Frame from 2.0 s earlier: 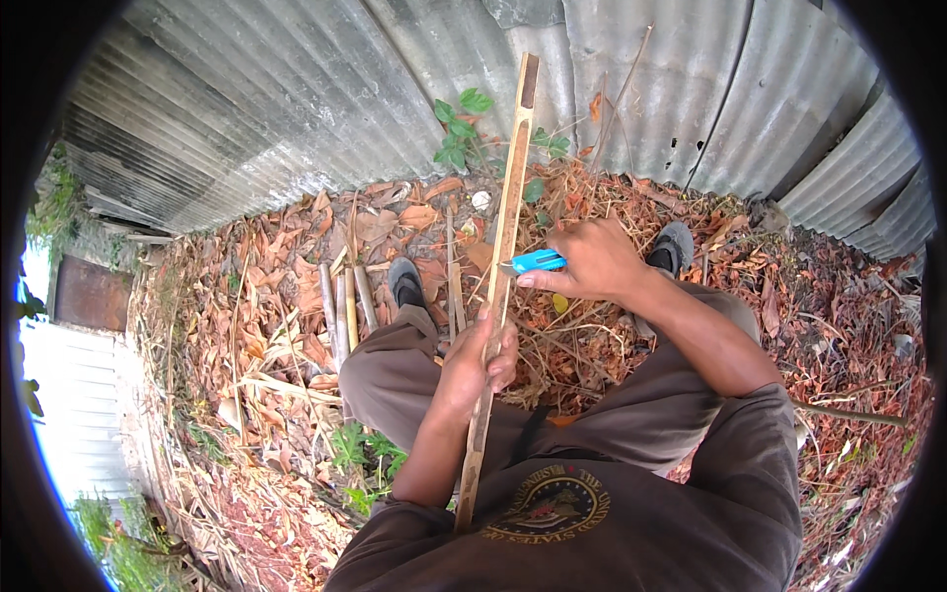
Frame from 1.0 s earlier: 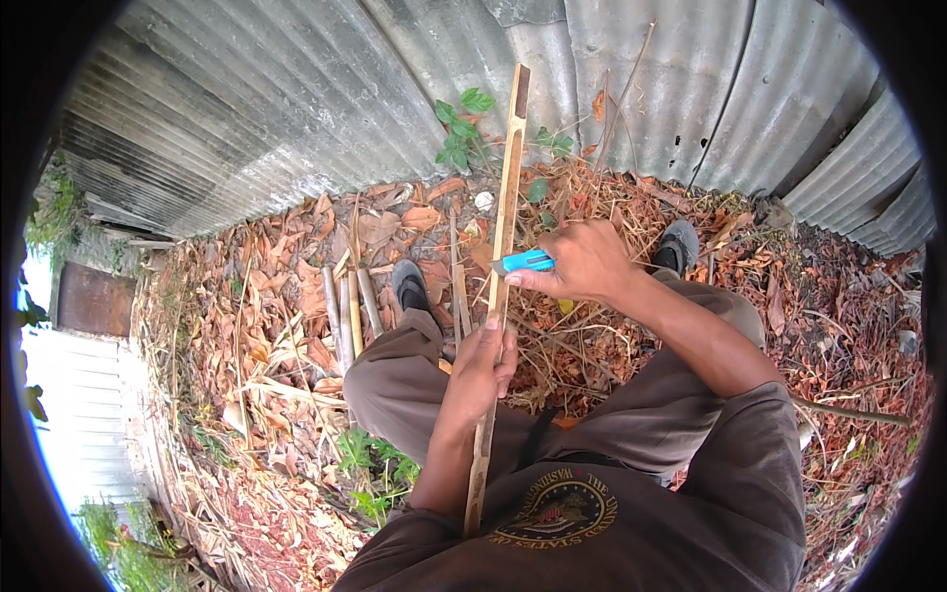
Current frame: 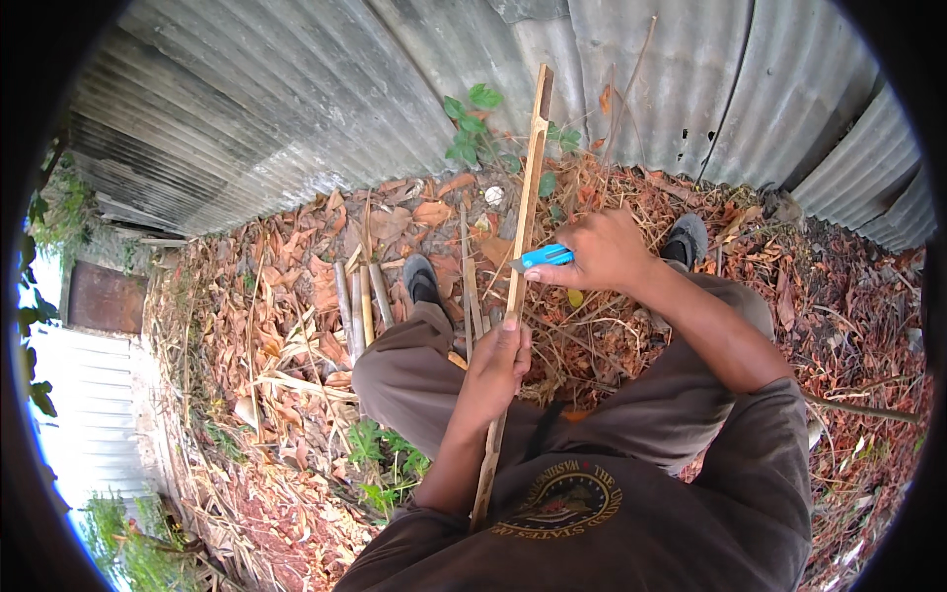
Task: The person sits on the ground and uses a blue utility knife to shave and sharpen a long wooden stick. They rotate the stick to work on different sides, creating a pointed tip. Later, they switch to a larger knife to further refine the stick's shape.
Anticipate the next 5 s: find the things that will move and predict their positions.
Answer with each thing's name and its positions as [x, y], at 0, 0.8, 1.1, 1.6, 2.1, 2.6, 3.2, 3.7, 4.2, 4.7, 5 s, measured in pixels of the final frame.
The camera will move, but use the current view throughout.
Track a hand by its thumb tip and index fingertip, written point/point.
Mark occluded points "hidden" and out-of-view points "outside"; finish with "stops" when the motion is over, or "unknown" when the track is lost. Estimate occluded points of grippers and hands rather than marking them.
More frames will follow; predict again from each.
long split bamboo stick: [516, 289] [531, 294] [531, 302] [521, 287] [509, 288] [513, 291] [503, 290] [514, 294] [508, 293] [516, 297] [535, 307]
blue utility knife: [549, 256] [573, 166] [597, 154] [563, 240] [551, 243] [557, 209] [544, 238] [559, 200] [549, 246] [560, 222] [594, 157]
left hand: [512, 316]/[528, 346] [533, 332]/[535, 360] [525, 330]/[538, 361] [513, 312]/[528, 348] [495, 314]/[509, 349] [501, 322]/[514, 358] [495, 310]/[510, 346] [503, 321]/[518, 356] [489, 313]/[510, 348] [502, 320]/[516, 357] [514, 333]/[526, 371]
right hand: [534, 279]/[581, 252] [558, 172]/[601, 179] [574, 165]/[616, 182] [544, 264]/[584, 238] [532, 263]/[572, 240] [539, 218]/[581, 208] [528, 262]/[569, 236] [542, 206]/[578, 200] [532, 271]/[573, 248] [541, 237]/[579, 220] [567, 168]/[602, 180]

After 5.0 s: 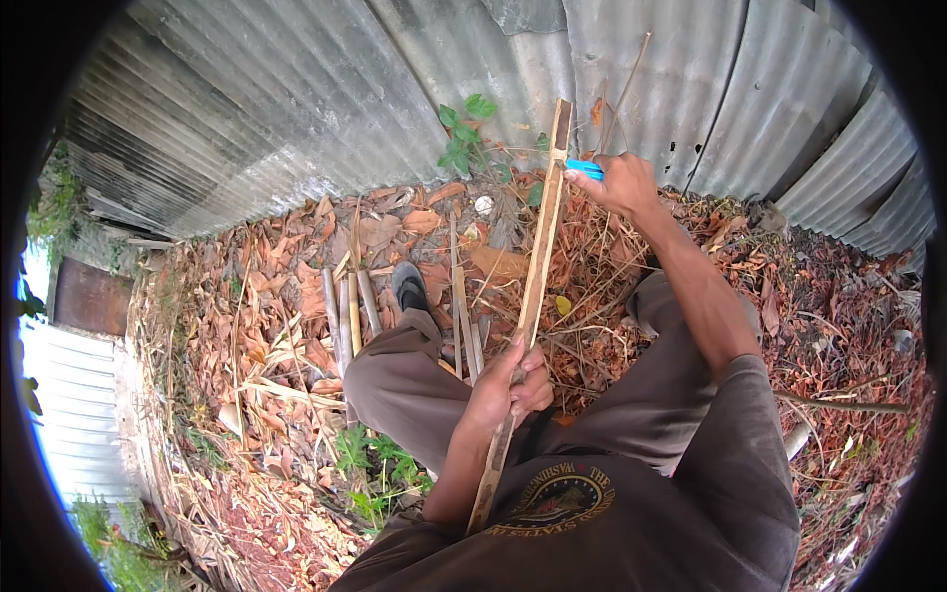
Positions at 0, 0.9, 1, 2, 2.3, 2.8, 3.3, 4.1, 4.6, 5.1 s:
long split bamboo stick: [530, 311] [535, 304] [531, 300] [515, 301] [500, 295] [524, 280] [539, 302] [572, 362] [500, 294] [530, 304]
blue utility knife: [586, 169] [572, 270] [569, 262] [553, 246] [534, 252] [568, 168] [597, 145] [690, 132] [538, 250] [582, 151]
left hand: [510, 336]/[522, 373] [519, 331]/[539, 318] [519, 326]/[538, 315] [502, 330]/[522, 350] [490, 326]/[511, 352] [514, 312]/[528, 343] [527, 337]/[544, 347] [535, 407]/[542, 372] [482, 317]/[511, 299] [509, 332]/[535, 313]
right hand: [560, 178]/[593, 191] [555, 292]/[593, 271] [553, 284]/[594, 262] [535, 274]/[577, 244] [523, 265]/[567, 236] [542, 195]/[585, 183] [572, 159]/[610, 162] [655, 109]/[682, 147] [524, 270]/[569, 252] [551, 176]/[591, 187]

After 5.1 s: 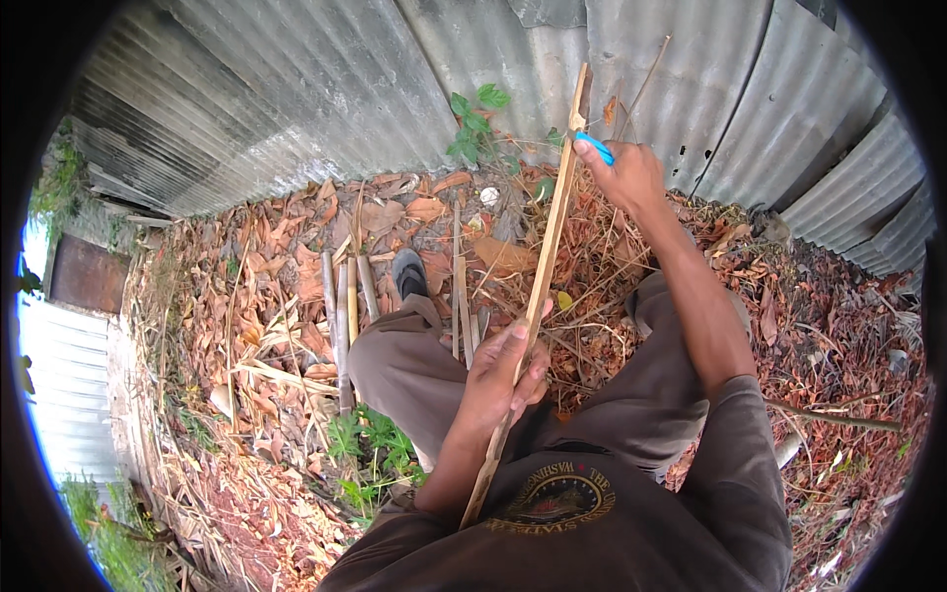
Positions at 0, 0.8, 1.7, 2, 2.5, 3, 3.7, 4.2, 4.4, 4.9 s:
long split bamboo stick: [537, 296] [519, 295] [512, 294] [507, 290] [514, 292] [513, 302] [530, 314] [532, 317] [497, 340] [524, 275]
blue utility knife: [596, 147] [559, 225] [561, 238] [541, 251] [560, 190] [565, 197] [595, 145] [620, 119] [692, 142] [572, 217]
left hand: [516, 324]/[542, 306] [504, 324]/[526, 305] [491, 322]/[522, 305] [497, 321]/[513, 304] [508, 328]/[522, 309] [504, 338]/[519, 318] [519, 353]/[531, 328] [527, 365]/[536, 329] [485, 381]/[495, 355] [500, 301]/[530, 282]
right hand: [564, 170]/[602, 183] [537, 245]/[573, 226] [544, 252]/[585, 241] [525, 264]/[567, 246] [539, 203]/[578, 199] [541, 209]/[571, 196] [569, 153]/[605, 158] [600, 119]/[634, 132] [674, 88]/[692, 124] [549, 235]/[592, 229]

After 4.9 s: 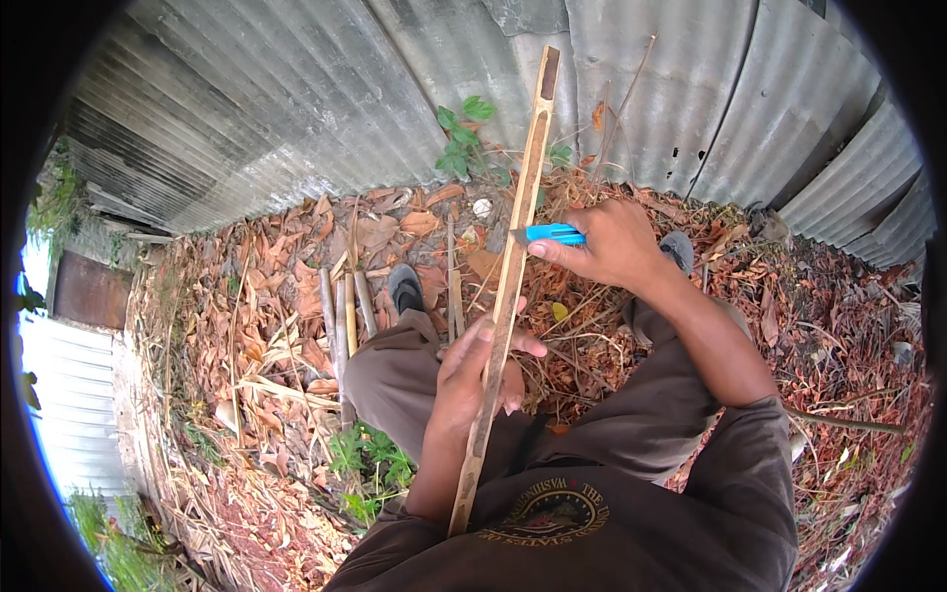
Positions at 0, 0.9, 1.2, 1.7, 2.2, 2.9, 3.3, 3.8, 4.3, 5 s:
long split bamboo stick: [507, 296] [507, 320] [504, 316] [515, 330] [540, 363] [502, 311] [495, 317] [500, 322] [504, 319] [503, 327]
blue utility knife: [556, 234] [565, 165] [559, 200] [575, 162] [638, 123] [551, 255] [544, 247] [555, 210] [558, 224] [568, 173]
left hand: [484, 325]/[515, 303] [501, 355]/[519, 324] [491, 359]/[511, 326] [508, 372]/[524, 340] [525, 405]/[542, 370] [487, 348]/[511, 320] [483, 356]/[510, 331] [488, 357]/[514, 331] [486, 362]/[517, 339] [483, 365]/[515, 345]
right hand: [532, 255]/[579, 245] [542, 198]/[583, 189] [534, 220]/[578, 212] [551, 172]/[592, 179] [615, 108]/[644, 143] [534, 279]/[579, 262] [526, 266]/[568, 247] [534, 229]/[575, 222] [534, 249]/[569, 216] [545, 186]/[582, 187]

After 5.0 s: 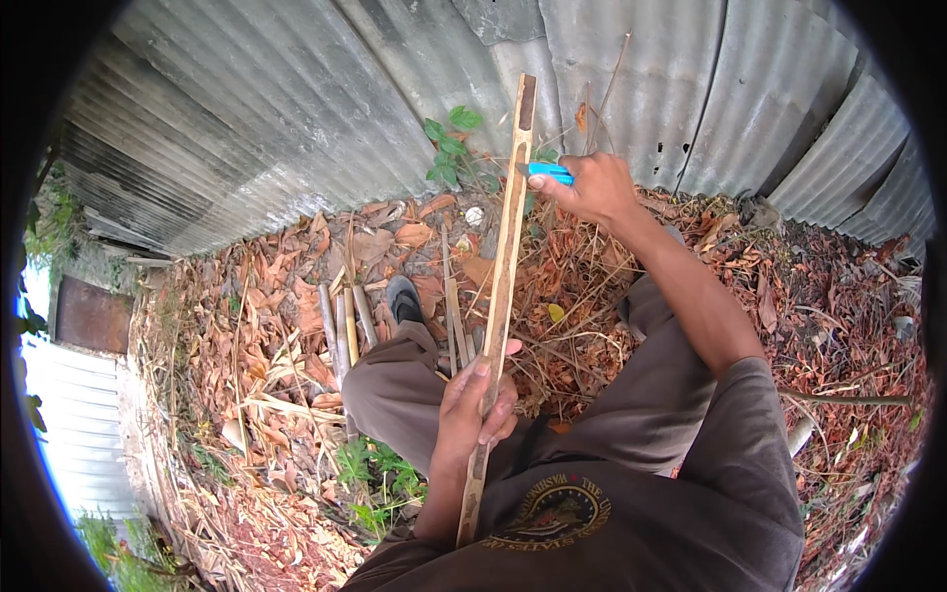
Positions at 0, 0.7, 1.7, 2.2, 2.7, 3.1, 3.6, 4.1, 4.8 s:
long split bamboo stick: [496, 326] [499, 333] [530, 374] [505, 284] [529, 317] [528, 299] [498, 272] [484, 268] [503, 308]
blue utility knife: [552, 173] [550, 208] [613, 160] [640, 140] [597, 135] [609, 128] [525, 288] [517, 278] [559, 174]
left hand: [478, 363]/[509, 343] [481, 377]/[517, 354] [488, 432]/[525, 422] [482, 337]/[518, 322] [520, 358]/[540, 348] [505, 394]/[520, 386] [491, 370]/[487, 331] [487, 375]/[480, 335] [496, 403]/[485, 366]
right hand: [529, 188]/[567, 187] [530, 229]/[562, 205] [650, 107]/[677, 131] [637, 143]/[654, 178] [559, 133]/[564, 153] [583, 116]/[584, 145] [506, 320]/[542, 283] [500, 311]/[549, 276] [535, 179]/[585, 192]

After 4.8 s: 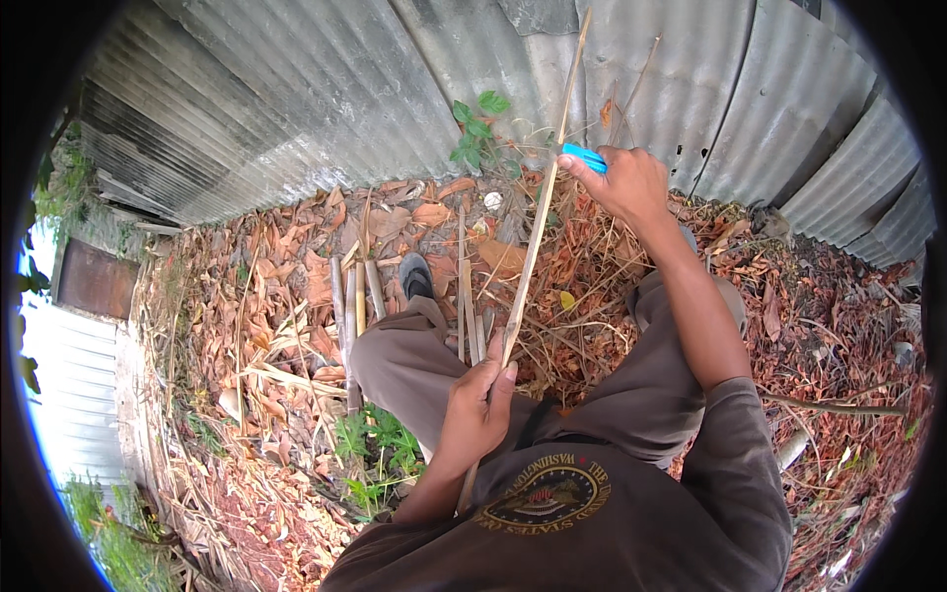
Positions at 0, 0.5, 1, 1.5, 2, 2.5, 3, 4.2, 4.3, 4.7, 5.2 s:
long split bamboo stick: [525, 278] [541, 296] [520, 257] [509, 232] [499, 239] [505, 247] [567, 268] [511, 253] [511, 254] [512, 261] [536, 275]
blue utility knife: [586, 158] [615, 161] [562, 186] [547, 208] [536, 216] [540, 197] [637, 128] [544, 196] [544, 195] [550, 194] [592, 146]
left hand: [511, 371]/[502, 335] [497, 409]/[515, 388] [532, 250]/[547, 248] [515, 235]/[534, 242] [505, 259]/[510, 243] [513, 259]/[524, 252] [556, 305]/[570, 288] [518, 272]/[526, 264] [517, 275]/[528, 270] [524, 283]/[531, 270] [546, 296]/[553, 286]
right hand: [564, 160]/[608, 178] [580, 158]/[585, 177] [537, 201]/[546, 213] [526, 224]/[568, 212] [519, 236]/[563, 213] [519, 211]/[566, 201] [615, 124]/[656, 150] [525, 215]/[567, 200] [524, 210]/[567, 201] [531, 205]/[573, 197] [571, 149]/[611, 160]

